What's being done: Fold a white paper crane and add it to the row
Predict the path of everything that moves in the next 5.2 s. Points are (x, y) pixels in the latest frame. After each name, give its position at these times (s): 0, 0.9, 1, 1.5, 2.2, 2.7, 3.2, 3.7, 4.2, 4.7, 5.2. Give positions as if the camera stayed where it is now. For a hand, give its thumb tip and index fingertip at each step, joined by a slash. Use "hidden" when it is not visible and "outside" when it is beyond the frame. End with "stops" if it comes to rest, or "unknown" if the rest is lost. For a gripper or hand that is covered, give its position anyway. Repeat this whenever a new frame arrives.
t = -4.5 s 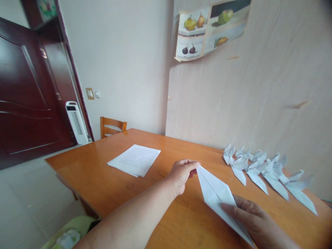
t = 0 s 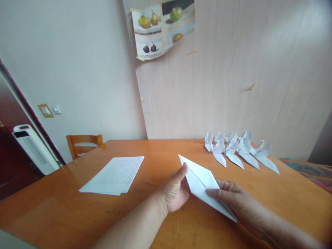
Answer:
white diamond-shaped folded paper: (203, 184) (202, 191) (202, 191) (201, 203) (205, 203) (205, 203) (203, 203) (201, 202) (204, 204) (207, 203) (207, 202)
left hand: (187, 163)/(201, 166) (185, 160)/(189, 163) (188, 161)/(190, 165) (189, 177)/(189, 177) (196, 201)/(202, 202) (192, 202)/(200, 198) (179, 198)/(192, 195) (173, 198)/(181, 196) (196, 196)/(205, 198) (197, 201)/(204, 206) (195, 200)/(206, 204)
right hand: (210, 193)/(205, 195) (207, 198)/(204, 202) (208, 195)/(207, 197) (209, 195)/(214, 198) (210, 187)/(208, 190) (211, 188)/(209, 187) (211, 189)/(208, 185) (212, 189)/(208, 185) (211, 189)/(207, 187) (220, 183)/(217, 181) (217, 181)/(216, 183)

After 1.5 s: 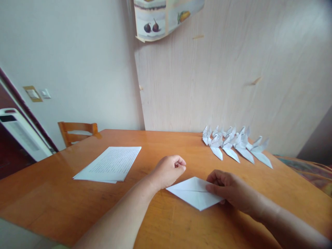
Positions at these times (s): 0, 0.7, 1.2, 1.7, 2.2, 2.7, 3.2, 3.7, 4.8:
left hand: (186, 168)/(186, 169) (192, 190)/(198, 192) (188, 191)/(196, 188) (175, 187)/(188, 185) (169, 187)/(177, 185) (192, 186)/(201, 188) (193, 191)/(199, 195) (191, 190)/(201, 193) (197, 203)/(196, 197)
right hand: (205, 186)/(209, 189) (207, 178)/(204, 181) (207, 179)/(205, 178) (208, 180)/(204, 176) (208, 180)/(204, 176) (207, 180)/(203, 178) (216, 174)/(213, 172) (214, 173)/(213, 175) (212, 204)/(206, 202)

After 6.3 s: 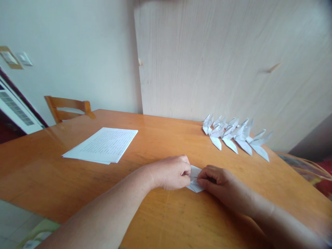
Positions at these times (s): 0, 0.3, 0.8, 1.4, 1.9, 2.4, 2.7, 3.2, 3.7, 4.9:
left hand: (187, 179)/(185, 185) (189, 185)/(189, 183) (192, 190)/(187, 185) (191, 184)/(188, 185) (190, 177)/(187, 181) (188, 178)/(188, 179) (188, 178)/(190, 177) (189, 179)/(196, 181) stops
right hand: (200, 181)/(201, 187) (201, 181)/(202, 187) (201, 184)/(201, 191) (200, 181)/(201, 188) (201, 180)/(207, 186) (200, 179)/(207, 185) (200, 180)/(207, 184) (206, 179)/(206, 183) (199, 179)/(207, 181) (217, 180)/(212, 177)

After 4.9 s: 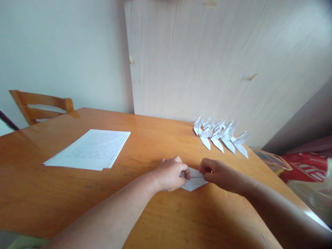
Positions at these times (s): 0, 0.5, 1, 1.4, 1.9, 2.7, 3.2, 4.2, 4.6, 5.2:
white diamond-shaped folded paper: (192, 179) (188, 180) (185, 179) (185, 179) (184, 179) (183, 180) (183, 179) (185, 180) (187, 179) (190, 178)
left hand: (184, 180)/(189, 180) (179, 180)/(188, 178) (178, 181)/(177, 182) (181, 185)/(179, 179) (178, 184)/(177, 179) (175, 184)/(175, 182) (171, 182)/(176, 183) (182, 182)/(176, 178) (184, 185)/(177, 177) (182, 185)/(177, 179)
right hand: (208, 178)/(203, 176) (197, 183)/(193, 180) (194, 183)/(193, 181) (192, 183)/(193, 181) (189, 184)/(191, 181) (185, 183)/(190, 183) (183, 183)/(189, 181) (191, 183)/(192, 182) (191, 183)/(194, 179) (202, 185)/(203, 181)

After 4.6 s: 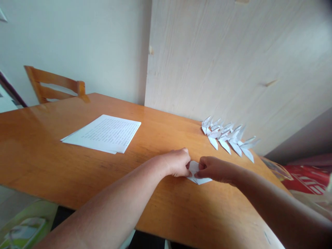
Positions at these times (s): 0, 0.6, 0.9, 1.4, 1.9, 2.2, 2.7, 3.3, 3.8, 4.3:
left hand: (192, 178)/(185, 170) (191, 177)/(185, 172) (191, 177)/(185, 172) (188, 174)/(187, 173) (190, 172)/(192, 172) (188, 170)/(192, 170) (193, 162)/(194, 162) (192, 173)/(196, 170) (190, 168)/(192, 173) (197, 180)/(196, 171)
right hand: (199, 177)/(202, 174) (208, 180)/(210, 177) (212, 181)/(211, 177) (215, 180)/(213, 178) (209, 164)/(206, 162) (200, 165)/(198, 163) (209, 170)/(211, 169) (215, 172)/(211, 174) (206, 170)/(201, 174) (210, 178)/(203, 173)

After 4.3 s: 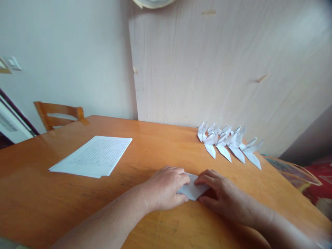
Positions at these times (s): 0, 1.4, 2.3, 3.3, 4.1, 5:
left hand: (188, 201)/(187, 190) (185, 189)/(181, 193) (185, 189)/(181, 192) (184, 188)/(191, 189) (184, 189)/(190, 189) (180, 193)/(186, 187)
right hand: (205, 198)/(196, 191) (194, 186)/(196, 190) (195, 186)/(196, 187) (204, 187)/(208, 185) (200, 186)/(198, 187) (197, 192)/(194, 188)

